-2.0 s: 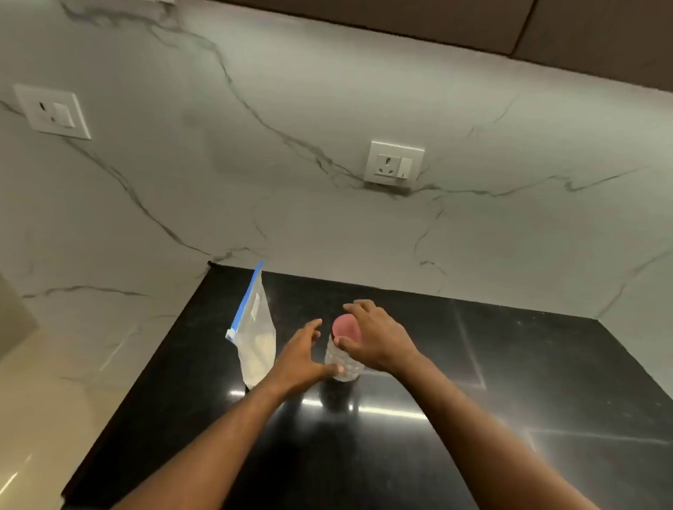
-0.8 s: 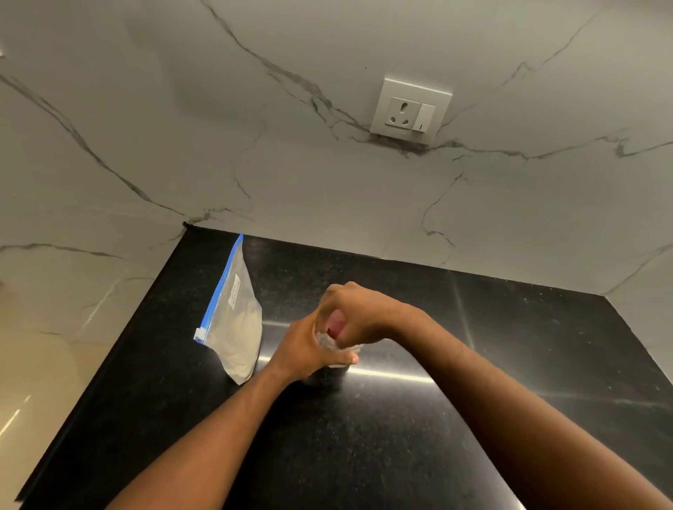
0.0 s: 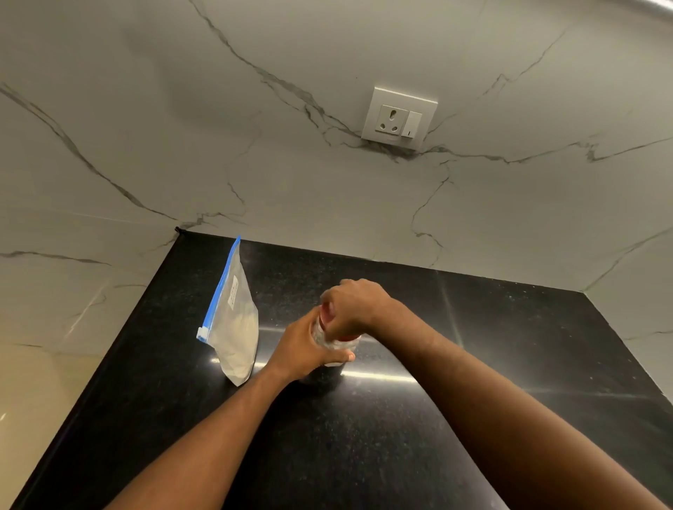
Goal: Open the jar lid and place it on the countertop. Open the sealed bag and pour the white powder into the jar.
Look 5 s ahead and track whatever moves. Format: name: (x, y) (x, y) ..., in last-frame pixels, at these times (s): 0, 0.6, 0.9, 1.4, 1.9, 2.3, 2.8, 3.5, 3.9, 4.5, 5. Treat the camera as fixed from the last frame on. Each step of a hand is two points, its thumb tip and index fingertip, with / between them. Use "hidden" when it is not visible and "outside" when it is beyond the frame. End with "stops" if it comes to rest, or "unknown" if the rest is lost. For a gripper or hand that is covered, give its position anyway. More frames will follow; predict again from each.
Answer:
red jar lid: (336, 315) (389, 343) (372, 371) stops
clear plastic bag with blue zipper: (231, 318) (231, 318) (231, 318) (231, 318) (231, 333) (231, 335) (226, 335) (229, 322) (219, 328) (223, 331) (227, 331)
left hand: (358, 357)/(338, 312) (359, 358)/(333, 311) (340, 377)/(309, 329) (251, 356)/(233, 346) (204, 341)/(183, 341) (208, 332)/(173, 352) (199, 328)/(166, 348) (193, 330)/(181, 339) (196, 326)/(179, 309) (207, 303)/(217, 306) (170, 301)/(171, 306)
right hand: (322, 331)/(326, 304) (370, 352)/(399, 350) (356, 392)/(381, 382) (264, 337)/(267, 322) (201, 324)/(184, 327) (208, 311)/(194, 308) (210, 316)/(179, 302) (251, 254)/(229, 242) (244, 241)/(245, 227) (212, 292)/(210, 301) (262, 296)/(264, 305)

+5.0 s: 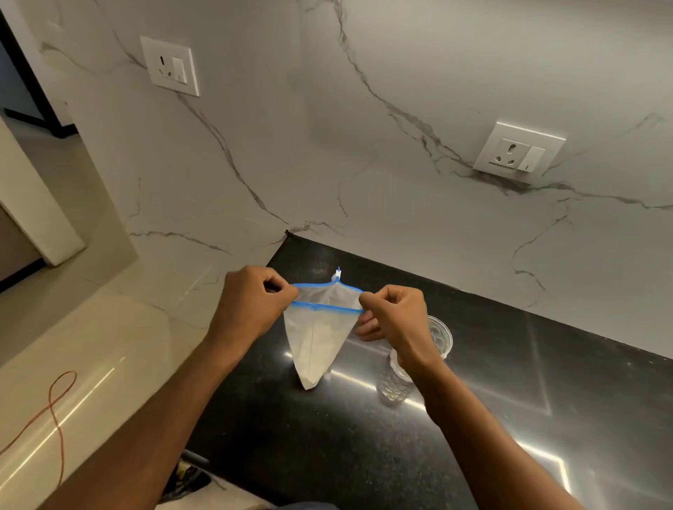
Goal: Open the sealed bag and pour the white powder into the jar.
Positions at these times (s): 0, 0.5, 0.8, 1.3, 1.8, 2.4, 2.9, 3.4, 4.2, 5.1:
clear plastic bag with blue zipper: (321, 326) (327, 324) (356, 275) (492, 249) (512, 286) (521, 288) (516, 305) (513, 312) stops
left hand: (289, 289)/(289, 294) (346, 272)/(356, 265) (381, 230)/(386, 229) (540, 177)/(544, 181) (547, 234)/(529, 231) (490, 241)/(489, 232) (453, 275)/(465, 263) (455, 275)/(463, 244) (553, 286)/(555, 287) (450, 277)/(440, 272)
right hand: (362, 300)/(363, 309) (345, 313)/(347, 314) (397, 289)/(391, 289) (526, 266)/(487, 263) (565, 298)/(550, 288) (597, 284)/(602, 291) (592, 290)/(597, 293) (579, 301)/(588, 301) (556, 328)/(550, 315) (591, 310)/(572, 310)

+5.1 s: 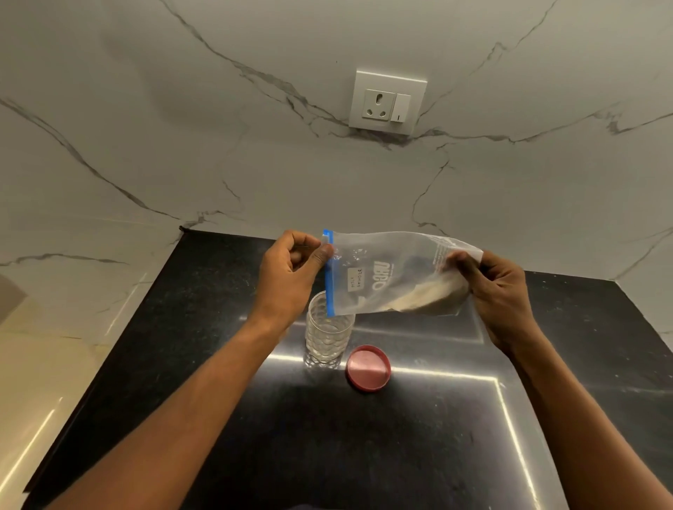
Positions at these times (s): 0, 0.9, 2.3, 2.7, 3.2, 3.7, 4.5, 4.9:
clear plastic bag with blue zipper: (395, 273) (380, 275) (372, 281) (373, 279) (369, 281) (365, 279) (365, 298) (361, 294)
left hand: (328, 250)/(320, 247) (309, 278)/(297, 249) (303, 276)/(295, 257) (303, 277)/(297, 258) (302, 283)/(298, 261) (299, 281)/(295, 261) (310, 271)/(317, 274) (318, 269)/(309, 266)
right hand: (461, 256)/(446, 259) (437, 242)/(427, 248) (414, 236)/(412, 245) (412, 236)/(410, 245) (400, 233)/(408, 253) (392, 233)/(399, 246) (410, 287)/(406, 289) (422, 282)/(412, 292)

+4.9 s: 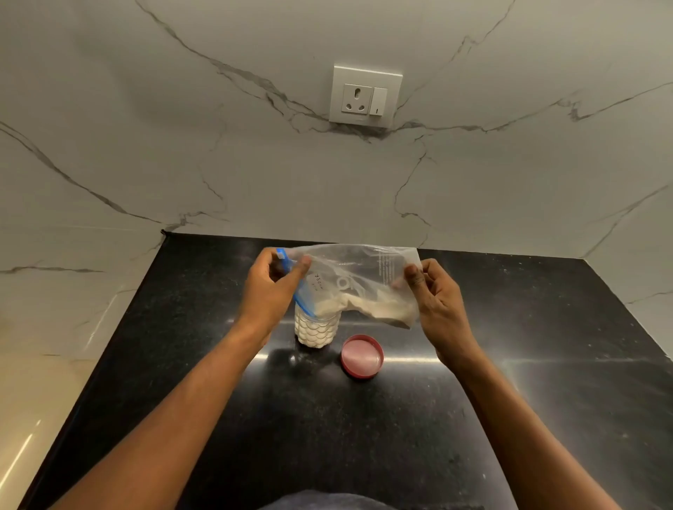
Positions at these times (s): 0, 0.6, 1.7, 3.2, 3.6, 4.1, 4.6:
clear plastic bag with blue zipper: (352, 283) (359, 278) (343, 259) (341, 257) (331, 250) stops
left hand: (308, 261)/(299, 260) (402, 248)/(397, 249) (282, 283)/(292, 284) stops
right hand: (410, 267)/(400, 277) (394, 282)/(398, 272) (393, 251)/(390, 260) (388, 270)/(396, 247) (384, 280)/(399, 245) (386, 280)/(411, 243) (365, 289)/(380, 253)

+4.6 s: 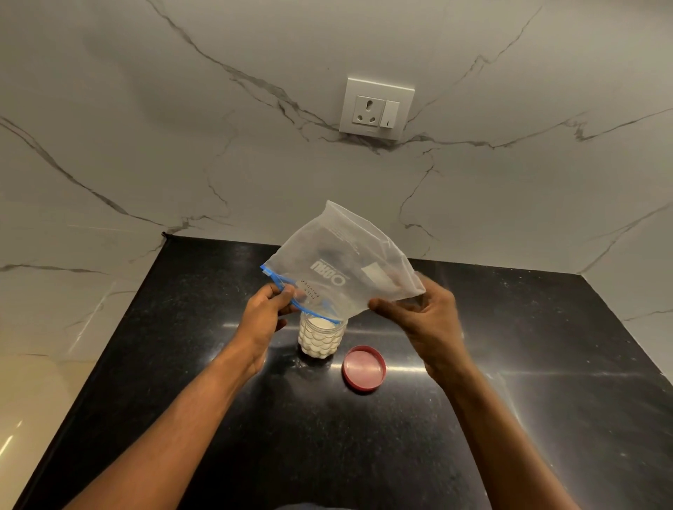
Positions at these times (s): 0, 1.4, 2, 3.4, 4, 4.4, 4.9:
clear plastic bag with blue zipper: (342, 265) (348, 257) (347, 260) (341, 267) (323, 260) (320, 277) (340, 280)
left hand: (292, 290)/(300, 291) (287, 287)/(300, 286) (295, 290)/(302, 285) (294, 290)/(294, 286) (283, 298)/(284, 292) (292, 300)/(294, 296) (292, 290)/(290, 289)
right hand: (374, 302)/(390, 266) (375, 285)/(383, 268) (402, 257)/(407, 240) (398, 265)/(400, 261) (351, 302)/(352, 285) (330, 307)/(342, 277) (352, 302)/(364, 279)

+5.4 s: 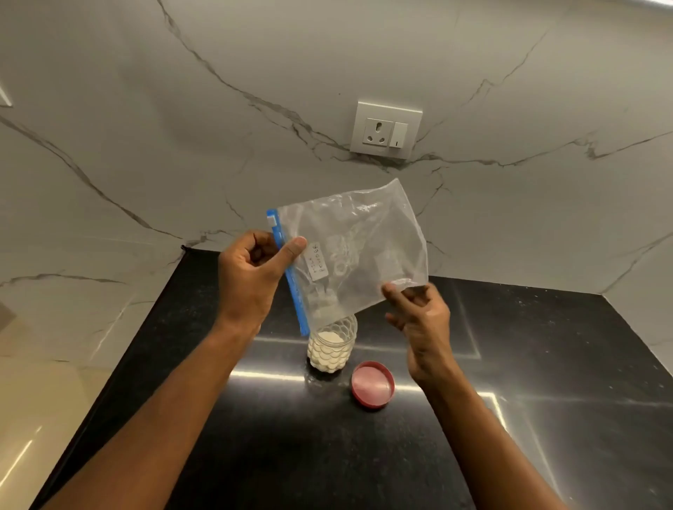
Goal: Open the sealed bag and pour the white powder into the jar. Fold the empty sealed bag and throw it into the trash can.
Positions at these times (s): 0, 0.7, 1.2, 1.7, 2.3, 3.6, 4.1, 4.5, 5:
clear plastic bag with blue zipper: (351, 253) (240, 315) (225, 343) (230, 305) (198, 308) (169, 371) (135, 473) (62, 486) outside
left hand: (298, 242)/(287, 245) (236, 268)/(231, 248) (236, 286)/(237, 274) (168, 290)/(172, 286) (171, 308)/(174, 295) (159, 404)/(159, 372) (122, 496)/(138, 472) outside/(103, 463) outside
right hand: (383, 287)/(401, 277) (264, 262)/(258, 245) (253, 281)/(247, 280) (278, 243)/(271, 246) (225, 314)/(233, 285) (183, 392)/(208, 359) (154, 477)/(153, 435) outside/(91, 454) outside

